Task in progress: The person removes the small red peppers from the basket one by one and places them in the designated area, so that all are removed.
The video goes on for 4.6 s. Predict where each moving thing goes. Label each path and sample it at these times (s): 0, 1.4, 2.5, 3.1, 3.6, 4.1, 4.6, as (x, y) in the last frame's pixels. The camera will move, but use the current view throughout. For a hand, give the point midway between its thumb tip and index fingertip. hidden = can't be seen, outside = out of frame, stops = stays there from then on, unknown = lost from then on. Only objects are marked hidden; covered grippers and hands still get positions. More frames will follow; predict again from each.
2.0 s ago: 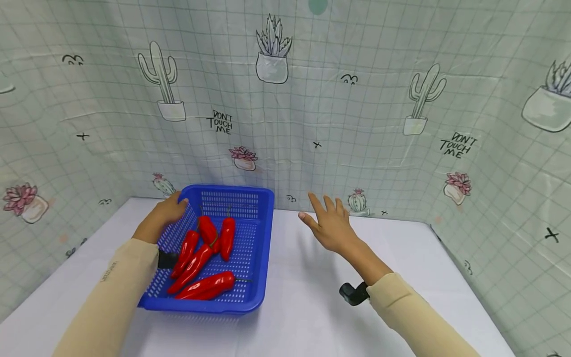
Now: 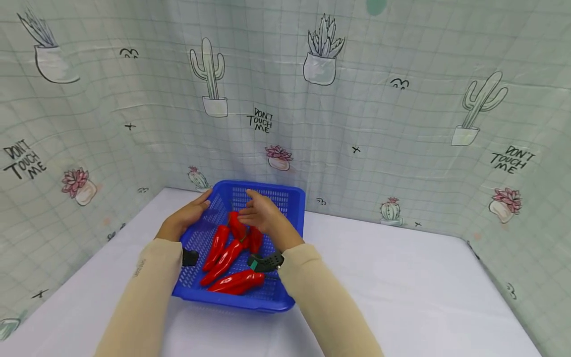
small red pepper: (236, 225) (236, 225) hidden (234, 236) (229, 225) (230, 220) (241, 207)
right hand: (251, 198) (211, 215) unknown

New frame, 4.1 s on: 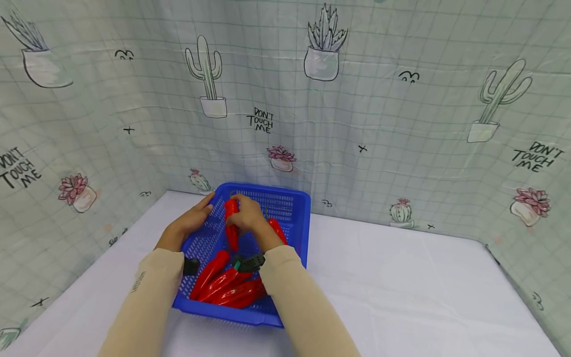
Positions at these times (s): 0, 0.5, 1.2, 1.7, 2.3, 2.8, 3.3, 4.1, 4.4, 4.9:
small red pepper: (232, 224) (243, 210) (272, 182) (296, 186) (322, 197) (334, 209) (335, 231) (326, 254) (323, 257) (323, 259)
right hand: (233, 209) (245, 193) (273, 167) (296, 169) (318, 180) (330, 191) (330, 214) (320, 237) (319, 241) (326, 241)

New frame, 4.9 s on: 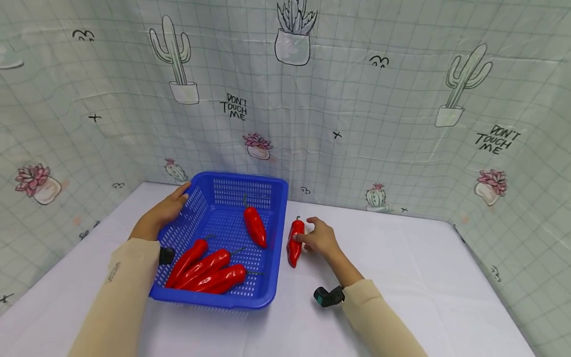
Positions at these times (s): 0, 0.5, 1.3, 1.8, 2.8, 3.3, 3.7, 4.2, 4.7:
small red pepper: (295, 243) (280, 232) stops
small red pepper: (255, 226) (255, 226) (255, 226) (255, 226) (249, 230) (246, 232) (242, 227) stops
right hand: (303, 227) (313, 211) (254, 189) (253, 198) unknown

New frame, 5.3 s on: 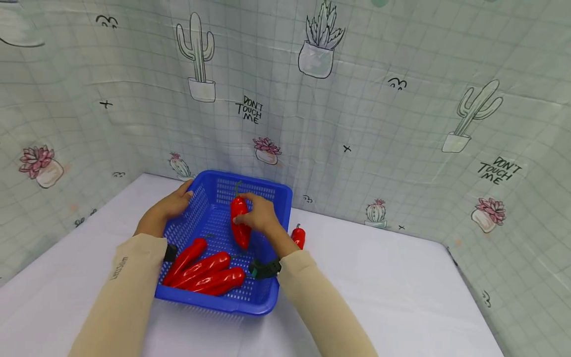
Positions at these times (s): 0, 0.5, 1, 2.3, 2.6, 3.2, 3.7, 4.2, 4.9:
small red pepper: (240, 223) (248, 211) (268, 202) (319, 226) (322, 237) (320, 248) (314, 251) stops
right hand: (240, 206) (249, 195) (270, 186) (322, 211) (325, 221) (323, 232) (318, 238) (318, 239) (326, 237)

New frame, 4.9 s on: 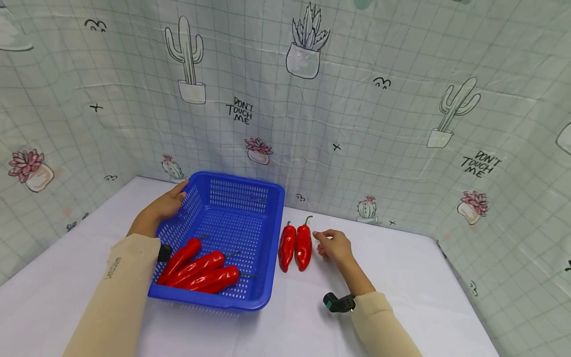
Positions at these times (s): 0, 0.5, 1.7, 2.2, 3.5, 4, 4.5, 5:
small red pepper: (180, 260) (180, 260) (180, 260) (180, 260) (196, 251) (203, 238) (201, 239) (198, 240)
right hand: (318, 233) (304, 203) (191, 220) (176, 238) (197, 237) (203, 220) (205, 218) (200, 224)

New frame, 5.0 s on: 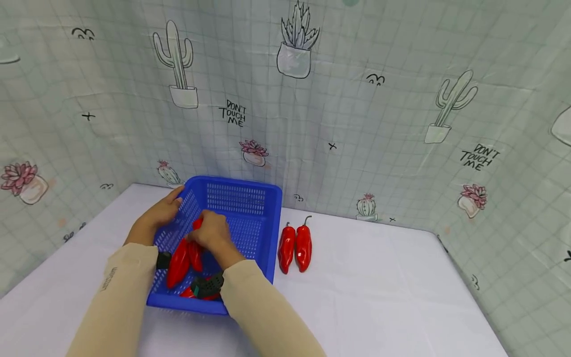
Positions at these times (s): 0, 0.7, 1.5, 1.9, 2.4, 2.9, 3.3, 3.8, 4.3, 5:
small red pepper: (195, 245) (197, 244) (196, 238) (193, 233) (218, 216) (254, 205) (276, 208) (302, 216) (325, 230) (316, 244)
right hand: (197, 229) (199, 225) (198, 218) (194, 213) (220, 198) (255, 187) (277, 190) (304, 198) (329, 213) (324, 228)

